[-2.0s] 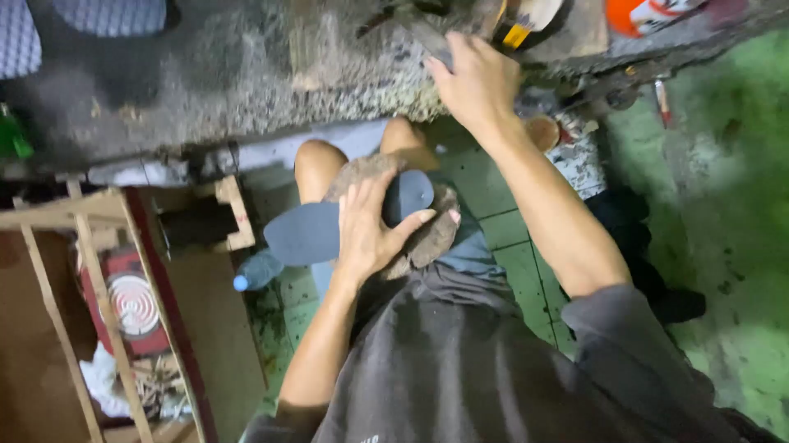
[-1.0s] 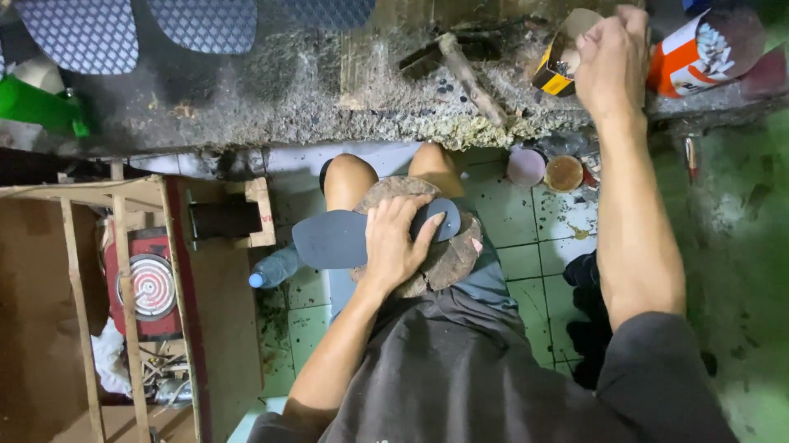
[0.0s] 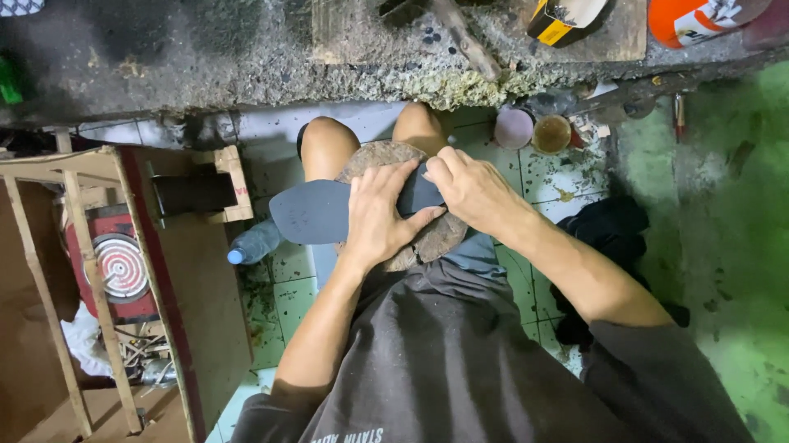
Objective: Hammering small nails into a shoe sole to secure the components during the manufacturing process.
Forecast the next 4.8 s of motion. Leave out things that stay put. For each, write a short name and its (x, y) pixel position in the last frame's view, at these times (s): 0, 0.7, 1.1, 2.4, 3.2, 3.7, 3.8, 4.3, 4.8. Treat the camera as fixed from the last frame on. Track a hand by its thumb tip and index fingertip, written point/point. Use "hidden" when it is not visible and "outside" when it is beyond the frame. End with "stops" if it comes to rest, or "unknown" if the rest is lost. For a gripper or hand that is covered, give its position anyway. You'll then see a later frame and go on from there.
hammer with wooden handle: (461, 32) (461, 32) (447, 11) (579, 221) (621, 289) (465, 20) outside (457, 28) (457, 28)
left hand: (438, 217)/(416, 164) (428, 184)/(428, 177) (434, 180)/(434, 176) (436, 223)/(427, 170) (436, 217)/(426, 165) (452, 203)/(427, 172) (448, 182)/(426, 172) (413, 172)/(418, 163) (410, 221)/(408, 174)
right hand: (431, 177)/(435, 173) (428, 189)/(440, 177) (431, 37)/(456, 28) (549, 228)/(541, 244) (474, 235)/(490, 229) (463, 38)/(484, 31) (456, 17)/(481, 28) outside (559, 3)/(557, 8)

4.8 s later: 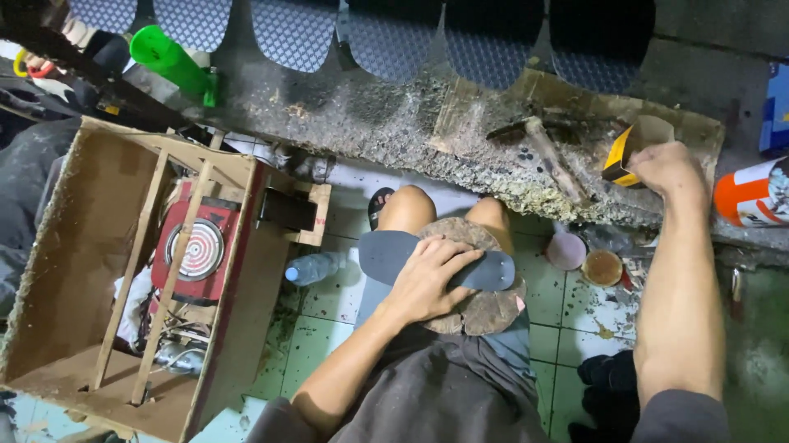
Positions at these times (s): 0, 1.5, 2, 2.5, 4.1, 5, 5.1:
hammer with wooden handle: (550, 154) (550, 154) (550, 154) (541, 148) (522, 300) (566, 195) (578, 154)
left hand: (468, 291)/(480, 252) (479, 283)/(491, 250) (484, 265)/(488, 260) (487, 267)/(490, 264) (479, 282)/(481, 235) (481, 279)/(483, 240) (493, 278)/(488, 241)
right hand: (634, 163)/(631, 166) (489, 268)/(498, 265) (492, 271)/(508, 256) (537, 160)/(568, 125) (518, 331)/(527, 331) (537, 209)/(560, 215) (548, 166)/(567, 174)

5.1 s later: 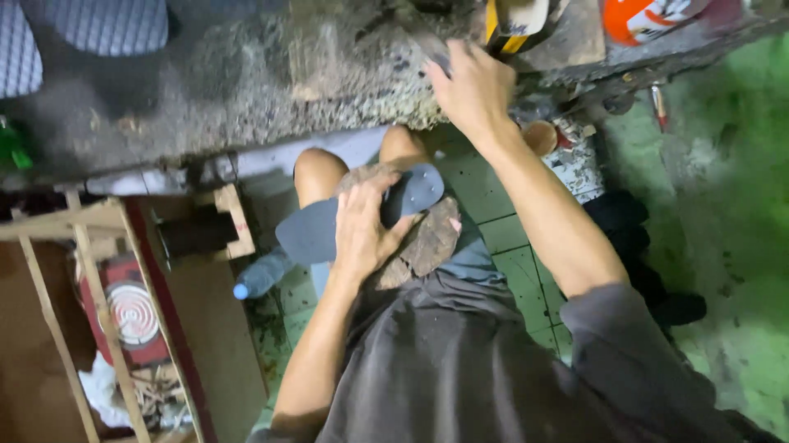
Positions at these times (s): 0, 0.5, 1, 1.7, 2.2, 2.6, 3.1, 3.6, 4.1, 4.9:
dark grey shoe sole: (357, 215) (359, 211) (360, 216) (343, 226) (358, 214) (358, 217) (356, 219) (354, 219) (358, 218) (361, 213)
hammer with wooden handle: (427, 39) (401, 54) (401, 54) (401, 54) (401, 54) (401, 54) (401, 54) (401, 54) (406, 50) (447, 189)
left hand: (415, 213)/(395, 177) (411, 213)/(396, 174) (409, 230)/(398, 181) (387, 207)/(392, 210) (413, 225)/(413, 223) (408, 229)/(387, 171) (408, 231)/(384, 170) (411, 227)/(386, 167) (410, 226)/(382, 167) (410, 223)/(384, 160)
right hand: (424, 64)/(448, 64) (516, 23)/(522, 21) outside (395, 209)/(390, 205) (418, 222)/(402, 209) (428, 194)/(423, 187) (416, 189)/(412, 186) (408, 184)/(406, 178) (417, 80)/(414, 65) (465, 222)/(482, 218)

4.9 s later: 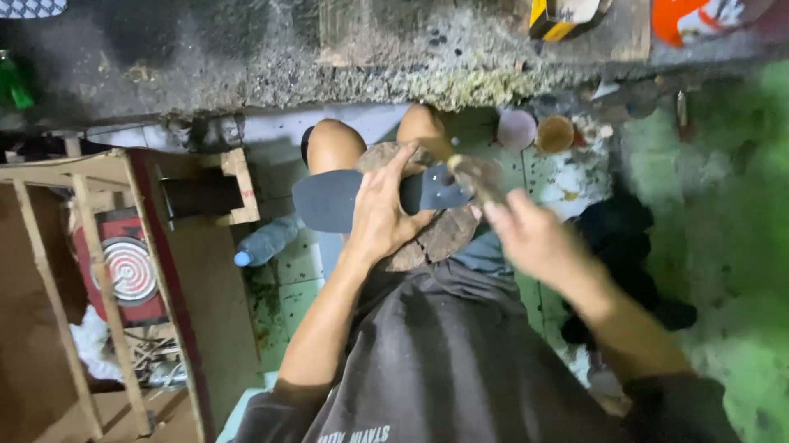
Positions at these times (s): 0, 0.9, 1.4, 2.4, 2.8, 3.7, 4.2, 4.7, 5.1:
dark grey shoe sole: (378, 198) (382, 201) (375, 204) (468, 174) (588, 269) hidden hidden hidden hidden
dark grey shoe sole: outside outside outside outside outside outside outside (471, 5) (408, 169)
hammer with wooden handle: (473, 183) (481, 29) (467, 22) stops
left hand: (427, 214)/(409, 146) (433, 213)/(416, 150) (429, 217)/(419, 158) (487, 253)/(487, 228) (527, 251)/(525, 228) (503, 245)/(507, 237) (501, 244)/(508, 239) (427, 131)/(457, 127) (400, 138)/(425, 128)
right hand: (486, 219)/(502, 217) (477, 48)/(501, 37) (422, 219)/(429, 176) (505, 218)/(506, 204) (593, 282)/(587, 279) (505, 251)/(503, 256) (537, 9)/(493, 8) (483, 162)/(469, 147) (430, 260)/(418, 261)

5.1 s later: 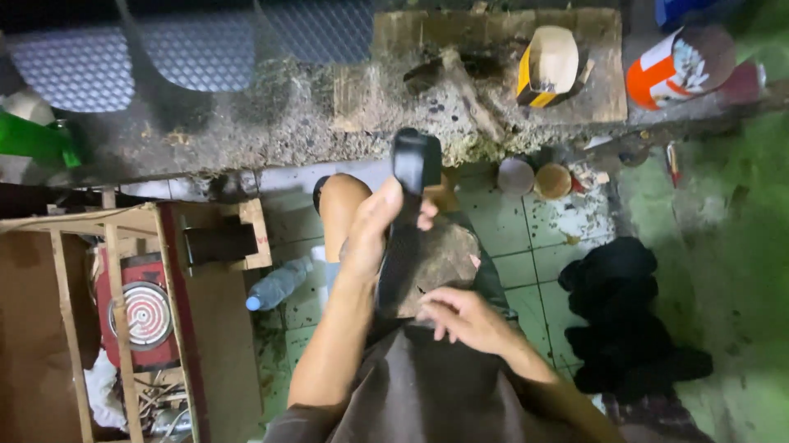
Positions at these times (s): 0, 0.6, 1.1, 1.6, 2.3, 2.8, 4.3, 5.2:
dark grey shoe sole: (406, 221) (401, 238) (396, 222) (417, 235) (401, 247) (377, 245) (388, 238) (395, 262)
left hand: (400, 191)/(422, 182) (438, 261)/(435, 206) (434, 255)/(427, 197) (445, 254)/(438, 202) (444, 256)/(438, 204) (437, 253)/(418, 204) (431, 255)/(419, 208) (427, 262)/(412, 207)
right hand: (431, 301)/(419, 302) (440, 257)/(451, 213) (426, 229)/(440, 215) (530, 71)/(532, 68) (539, 80)/(551, 76) (529, 65)/(537, 78) (457, 237)/(454, 236) (466, 102)/(468, 81)

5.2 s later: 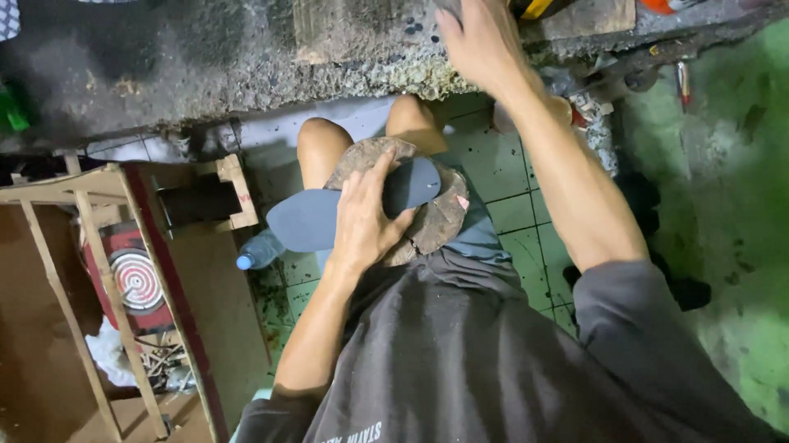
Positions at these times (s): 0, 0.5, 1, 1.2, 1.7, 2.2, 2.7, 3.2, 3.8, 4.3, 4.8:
hammer with wooden handle: (449, 7) (458, 208) (508, 247) (441, 204) outside (414, 7) stops
left hand: (410, 210)/(389, 150) (406, 211)/(384, 153) (405, 208)/(381, 149) (405, 210)/(381, 150) (407, 212)/(389, 160) (405, 207)/(393, 161) (408, 213)/(397, 166) (405, 213)/(404, 210) (421, 215)/(407, 186) (414, 219)/(389, 158) (416, 219)/(389, 157)
right hand: (445, 20)/outside (485, 256)/(491, 249) (475, 250)/(482, 234) (459, 226)/(464, 214) outside/(460, 8) outside outside (414, 204)/(404, 180) (432, 192)/(428, 192) (427, 170)/(422, 169) (429, 178)/(426, 178)

